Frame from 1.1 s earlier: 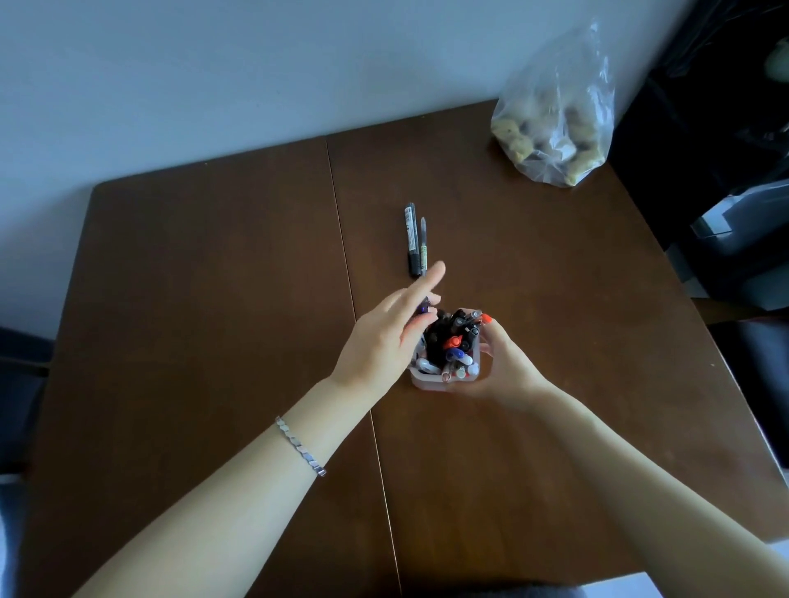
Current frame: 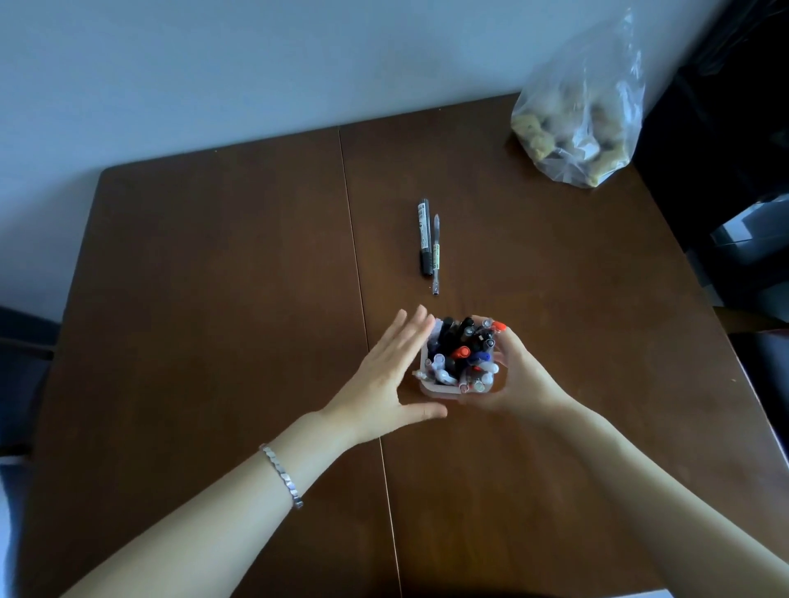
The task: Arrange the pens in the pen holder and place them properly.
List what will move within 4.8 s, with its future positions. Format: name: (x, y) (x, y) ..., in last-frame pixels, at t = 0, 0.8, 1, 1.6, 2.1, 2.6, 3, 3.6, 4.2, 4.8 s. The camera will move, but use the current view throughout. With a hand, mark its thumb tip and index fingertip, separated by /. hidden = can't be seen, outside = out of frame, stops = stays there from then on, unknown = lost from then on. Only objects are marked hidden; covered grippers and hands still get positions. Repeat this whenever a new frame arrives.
white and red pen holder full of pens: (459, 363) (357, 323) (355, 326) (353, 329) (343, 331) (354, 332) (349, 334) (351, 329) (373, 328) (357, 325)
black marker with white label: (425, 238) (425, 238) (472, 258) (365, 280) (345, 311) (338, 302) (338, 302) hidden hidden hidden
thin clear gel pen: (436, 254) (436, 254) (456, 272) (376, 283) (360, 319) (436, 288) (349, 290) (368, 324) (401, 281) (363, 321)
left hand: (452, 404)/(434, 312) (362, 340)/(353, 313) (362, 347)/(349, 310) (362, 352)/(319, 291) (357, 351)/(339, 306) (359, 351)/(333, 298) (340, 343)/(328, 337) (336, 329)/(332, 315) (393, 312)/(386, 277) (367, 349)/(324, 267)
right hand: (454, 403)/(467, 323) (441, 259)/(416, 251) (447, 266)/(437, 263) (372, 269)/(369, 275) (345, 319)/(341, 310) (419, 254)/(400, 243) (329, 298)/(342, 302) (362, 320)/(360, 332) (410, 256)/(400, 278) (382, 311)/(373, 302)

